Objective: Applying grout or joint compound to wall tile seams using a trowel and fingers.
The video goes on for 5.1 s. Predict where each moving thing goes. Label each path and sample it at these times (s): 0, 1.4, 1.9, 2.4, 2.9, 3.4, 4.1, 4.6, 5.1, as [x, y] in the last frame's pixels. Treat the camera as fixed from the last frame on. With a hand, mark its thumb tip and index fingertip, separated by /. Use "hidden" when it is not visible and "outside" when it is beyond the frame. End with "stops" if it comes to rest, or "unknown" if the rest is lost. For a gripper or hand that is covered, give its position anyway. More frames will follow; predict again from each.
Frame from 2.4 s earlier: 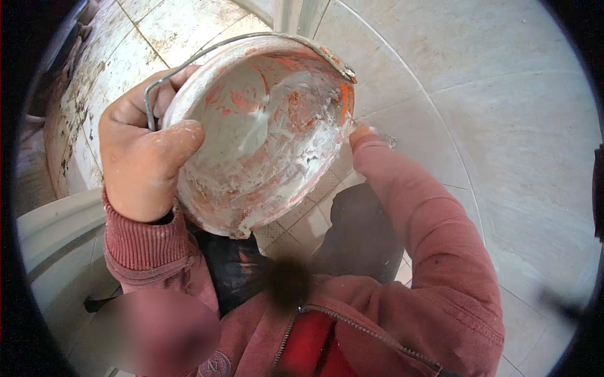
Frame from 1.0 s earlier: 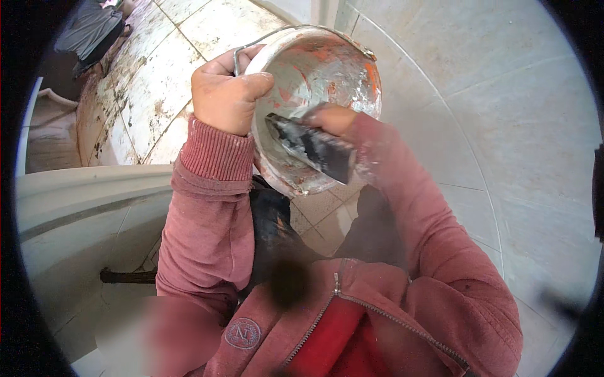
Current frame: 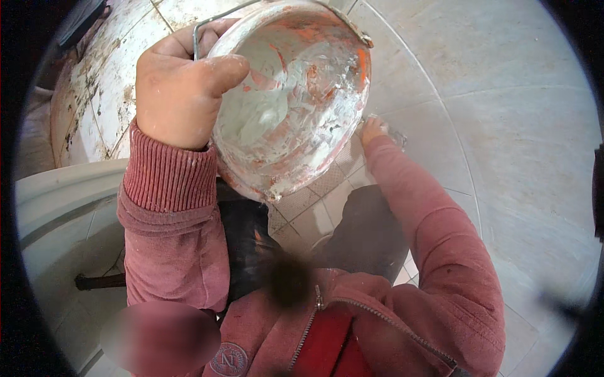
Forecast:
grout-coated orange bucket: [288, 99] [290, 94] [301, 94] [284, 99] [233, 72] [234, 69] [202, 59] [215, 67] [212, 66]
black rectangular grout trowel: [391, 135] [379, 126] [382, 120] [384, 149] [369, 136] [373, 57] [381, 28] [396, 37] [399, 39]
left hand: [239, 60]/[243, 28] [221, 80]/[220, 39] [243, 74]/[249, 32] [211, 82]/[214, 40] [155, 63]/[151, 41] [174, 73]/[171, 31] [163, 78]/[152, 30] [177, 79]/[164, 27] [179, 73]/[170, 23]
right hand: [367, 133]/[369, 125] [357, 127]/[360, 121] [384, 130]/[385, 120] [373, 156]/[375, 149] [376, 143]/[379, 123] [367, 71]/[365, 58] [359, 34]/[363, 30] [372, 48]/[376, 39] [373, 48]/[377, 38]

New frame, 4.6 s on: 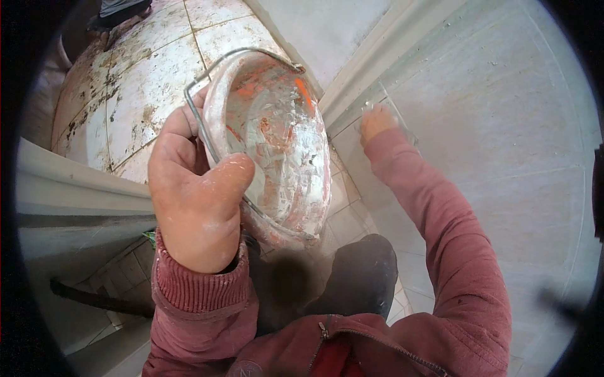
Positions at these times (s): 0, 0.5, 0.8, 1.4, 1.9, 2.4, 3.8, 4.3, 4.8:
grout-coated orange bucket: [268, 148] [264, 145] [257, 139] [251, 130] [256, 136] [270, 124] [252, 126] [252, 129] [253, 132]
black rectangular grout trowel: [389, 122] [392, 123] [390, 122] [367, 112] [365, 102] [374, 138] [354, 132] [358, 127] [353, 123]
left hand: [242, 149]/[229, 91] [240, 142]/[234, 89] [232, 136]/[229, 85] [223, 136]/[221, 78] [227, 143]/[222, 78] [243, 135]/[233, 75] [214, 151]/[204, 98] [197, 163]/[202, 102] [213, 156]/[200, 102]
right hand: [367, 130]/[372, 121] [368, 130]/[373, 121] [366, 130]/[369, 125] [350, 121]/[353, 114] [360, 113]/[363, 105] [348, 140]/[351, 136] [328, 137]/[331, 133] [334, 135]/[337, 132] [344, 125]/[347, 121]

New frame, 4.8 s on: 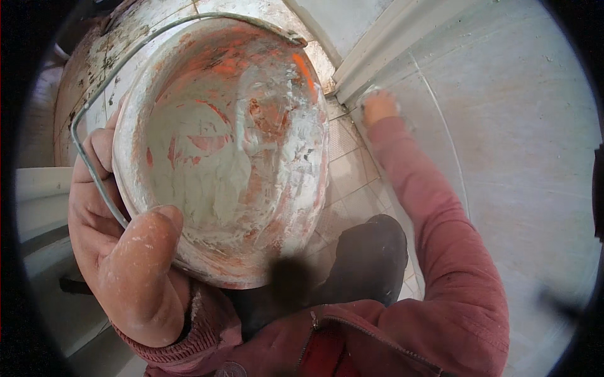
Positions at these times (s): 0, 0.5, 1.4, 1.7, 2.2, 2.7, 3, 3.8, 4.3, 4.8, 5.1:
grout-coated orange bucket: [222, 153] [219, 147] [221, 153] [207, 166] [209, 143] [202, 139] [212, 162] [197, 119] [213, 100] [193, 122] [188, 126]
black rectangular grout trowel: [379, 103] [374, 124] [383, 112] [373, 119] [366, 122] [380, 141] [367, 129] [276, 246] [297, 286] [332, 243] [290, 217]
left hand: [147, 225]/[141, 109] [142, 227]/[131, 130] [148, 241]/[139, 137] [133, 261]/[114, 163] [127, 236]/[105, 149] [108, 238]/[100, 144] [131, 272]/[114, 165] [118, 91]/[138, 60] [124, 79]/[128, 61] [108, 100]/[115, 56] [108, 108]/[116, 57]
right hand: [369, 105]/[372, 100] [350, 122]/[354, 117] [370, 119]/[373, 111] [346, 116]/[350, 112] [349, 128]/[346, 122] [357, 134]/[360, 129] [343, 120]/[346, 118] [278, 264]/[305, 212] [303, 298]/[312, 270] [347, 216]/[353, 190] [306, 196]/[292, 171]

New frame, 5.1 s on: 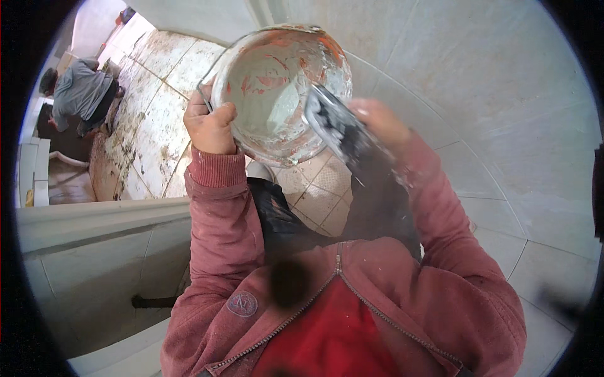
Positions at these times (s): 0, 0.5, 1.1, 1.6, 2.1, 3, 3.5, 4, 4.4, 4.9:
grout-coated orange bucket: [281, 96] [304, 81] [293, 104] [283, 104] stops
black rectangular grout trowel: [345, 134] [323, 122] [466, 193] [435, 159] [436, 158] [424, 152] [427, 146] [425, 159] [419, 147] [426, 145]
left hand: [227, 105]/[221, 81] [237, 99]/[235, 65] [244, 91]/[242, 80] [234, 95]/[230, 85] [238, 95]/[231, 85] [236, 100]/[225, 87] [233, 101]/[227, 87] [235, 97]/[230, 94] [237, 99]/[233, 86] [236, 103]/[236, 91]
right hand: [347, 116]/[333, 110] [323, 110]/[316, 113] [469, 203]/[486, 189] [431, 164]/[449, 155] [431, 163]/[447, 157] [421, 160]/[438, 152] [425, 153]/[443, 149] [421, 164]/[437, 158] [414, 149]/[428, 146] [420, 148]/[435, 146]

